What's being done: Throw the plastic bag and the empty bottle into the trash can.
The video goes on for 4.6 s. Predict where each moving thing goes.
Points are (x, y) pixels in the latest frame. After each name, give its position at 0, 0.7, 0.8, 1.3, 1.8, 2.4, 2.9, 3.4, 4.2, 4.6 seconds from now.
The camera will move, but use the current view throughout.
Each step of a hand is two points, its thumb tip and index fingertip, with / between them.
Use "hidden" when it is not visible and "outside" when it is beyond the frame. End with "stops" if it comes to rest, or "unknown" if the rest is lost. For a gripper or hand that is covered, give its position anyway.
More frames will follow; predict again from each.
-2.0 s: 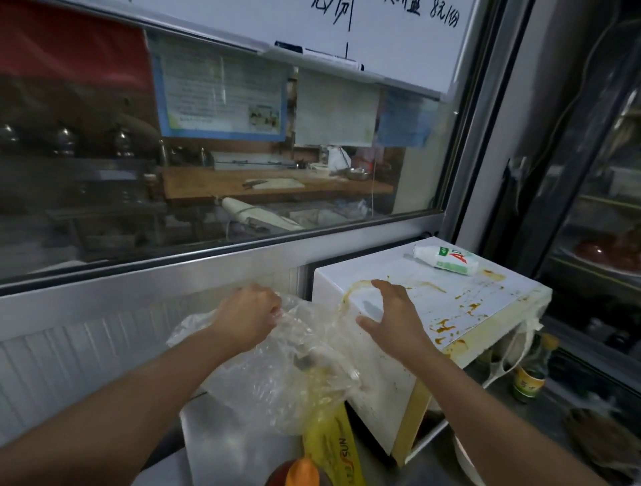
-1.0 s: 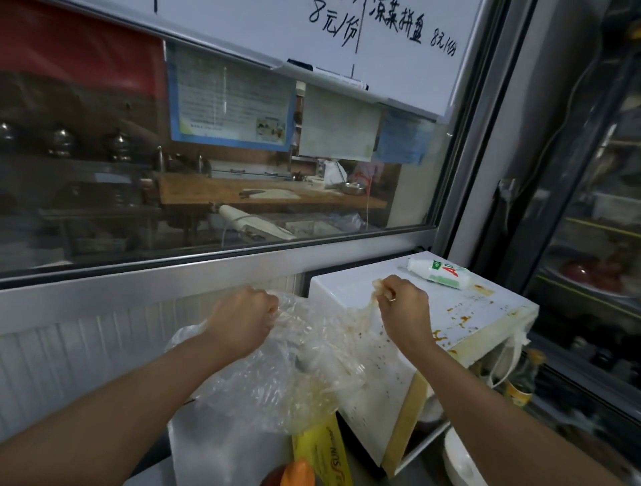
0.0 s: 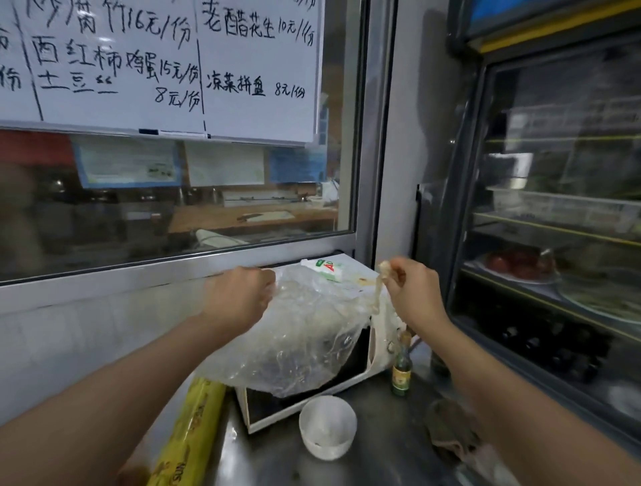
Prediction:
clear plastic bag: (290, 336) (286, 280) (284, 282) (285, 294) (271, 309) (286, 308) (293, 298) (294, 271) (302, 273) (315, 281)
small white AD drink bottle: (324, 268) (324, 268) (324, 268) (324, 268) (324, 268) (324, 268) (324, 268) (324, 267) (335, 253) (357, 256)
left hand: (264, 291)/(255, 297) (262, 249)/(262, 250) (261, 258)/(259, 253) (282, 287)/(262, 265) (249, 324)/(250, 278) (273, 305)/(257, 264) (276, 296)/(269, 290) (274, 265)/(267, 256) (289, 273)/(277, 268) (302, 284)/(289, 280)
right hand: (386, 270)/(387, 276) (360, 230)/(360, 234) (353, 227)/(354, 231) (312, 216)/(312, 216) (272, 281)/(276, 278) (301, 286)/(272, 295) (322, 260)/(307, 255) (324, 273)/(326, 253) (340, 262)/(340, 247) (363, 268)/(364, 248)

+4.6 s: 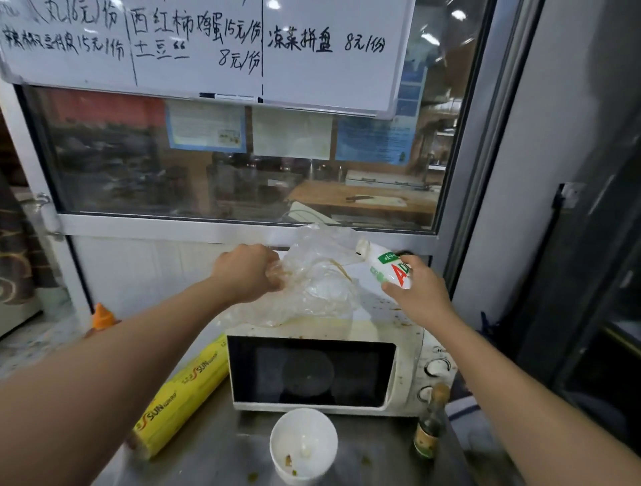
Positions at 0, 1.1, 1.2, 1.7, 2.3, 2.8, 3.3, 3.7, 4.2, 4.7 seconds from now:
clear plastic bag: (306, 281) outside hidden hidden hidden hidden hidden hidden hidden hidden
left hand: (284, 279)/(275, 271) outside unknown

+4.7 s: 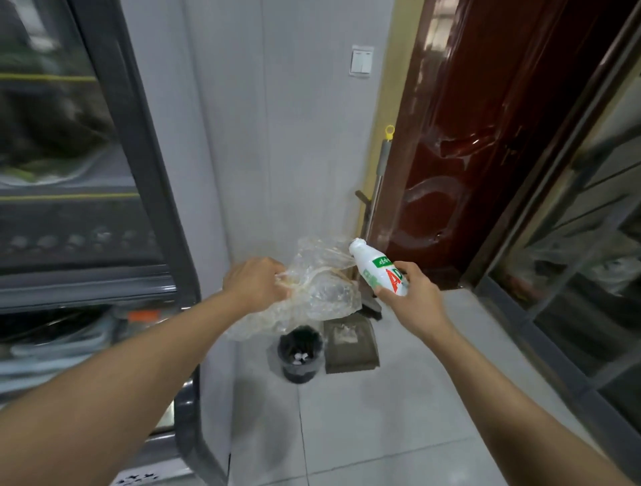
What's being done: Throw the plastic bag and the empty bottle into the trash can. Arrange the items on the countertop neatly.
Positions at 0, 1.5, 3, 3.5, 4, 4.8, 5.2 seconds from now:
clear plastic bag: (311, 291) (307, 312) (303, 346) stops
small white AD drink bottle: (379, 269) (321, 285) (302, 338) (296, 353) stops
left hand: (286, 286)/(272, 287) (296, 314)/(294, 316) (290, 345)/(282, 338) (284, 351)/(275, 343) (286, 316)/(278, 308) (287, 241)/(270, 228) (292, 231)/(267, 215)
right hand: (374, 285)/(392, 261) (322, 289)/(324, 282) (304, 343)/(304, 332) (300, 361)/(300, 346) (299, 316)/(298, 302) (304, 241)/(300, 220) (310, 226)/(299, 199)

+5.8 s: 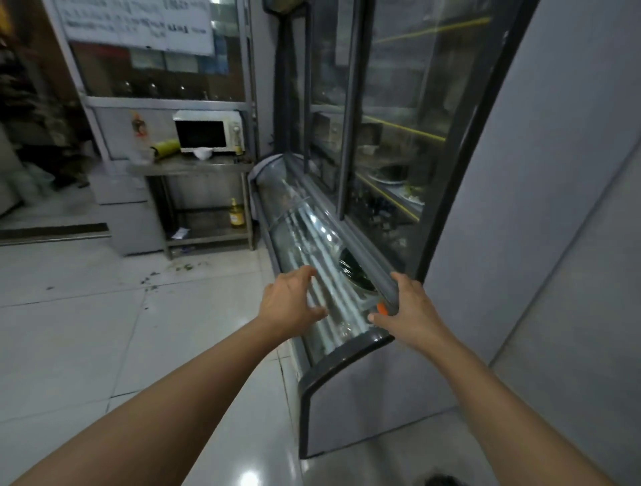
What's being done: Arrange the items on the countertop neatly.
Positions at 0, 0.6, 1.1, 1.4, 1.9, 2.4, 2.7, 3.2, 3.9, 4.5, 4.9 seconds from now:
left hand: (323, 302)/(311, 264) (118, 246)/(107, 213) (106, 205)/(92, 182) (133, 175)/(118, 156) (135, 152)/(123, 137) (137, 139)/(129, 128) (135, 132)/(124, 122) (109, 132)/(100, 123) (105, 127)/(100, 119) (123, 127)/(122, 121) (134, 127)/(136, 122)
right hand: (361, 313)/(384, 266) (162, 248)/(193, 205) (146, 202)/(164, 169) (163, 172)/(176, 147) (160, 149)/(171, 129) (158, 137)/(170, 123) (156, 129)/(164, 116) (128, 127)/(136, 117) (122, 123)/(132, 114) (131, 124)/(144, 117) (133, 125)/(147, 119)

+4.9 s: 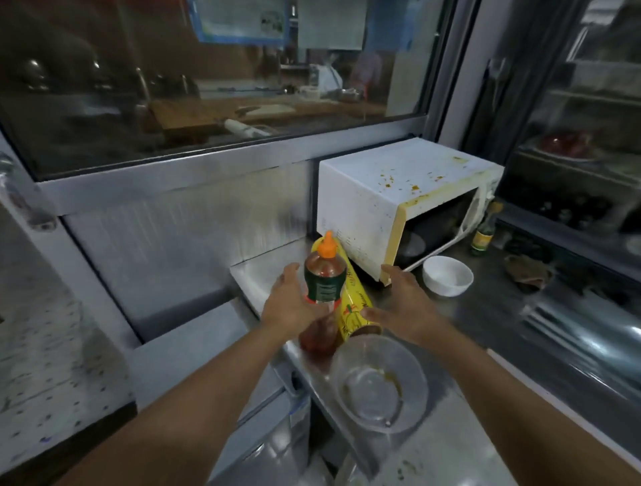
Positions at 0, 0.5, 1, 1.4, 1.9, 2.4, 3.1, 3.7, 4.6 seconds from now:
red sauce bottle with orange cap: (324, 298) (322, 291) (287, 240) (277, 218) (279, 225) (276, 220) stops
yellow cling film roll: (351, 296) (351, 296) (351, 296) (351, 296) (351, 296) (351, 296) (351, 296) (343, 288) (328, 243)
left hand: (335, 305)/(299, 264) (342, 288)/(313, 252) (305, 229)/(280, 205) (289, 206)/(267, 186) (289, 215)/(268, 194) (293, 249)/(272, 218) (357, 330)/(341, 293) (351, 313)/(335, 294) (306, 240)/(309, 229)
right hand: (360, 309)/(382, 261) (348, 286)/(369, 251) (324, 249)/(343, 220) (313, 233)/(332, 211) (313, 241)/(333, 218) (338, 272)/(363, 247) (380, 331)/(398, 303) (374, 330)/(370, 302) (323, 264)/(339, 215)

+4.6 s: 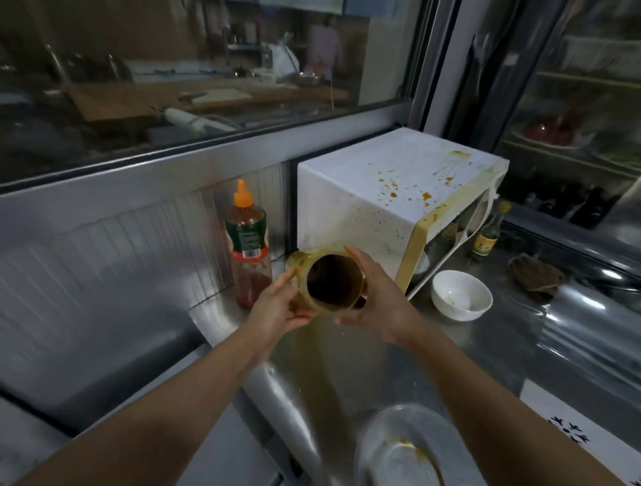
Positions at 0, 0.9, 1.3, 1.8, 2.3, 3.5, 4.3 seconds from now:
red sauce bottle with orange cap: (248, 248) (248, 248) (248, 248) (248, 248) (248, 248) (250, 241) (251, 230)
yellow cling film roll: (325, 279) (304, 209) (294, 214) (290, 214) (291, 210) (290, 215) (290, 215)
left hand: (299, 285)/(300, 265) (312, 228)/(280, 194) (313, 228)/(273, 193) (313, 228)/(269, 195) (316, 229)/(273, 193) (271, 279)/(233, 264) (278, 278)/(240, 264)
right hand: (329, 322)/(343, 245) (311, 189)/(310, 180) (295, 177)/(294, 169) (286, 174)/(287, 165) (289, 174)/(290, 165) (288, 259)/(298, 225) (302, 259)/(311, 224)

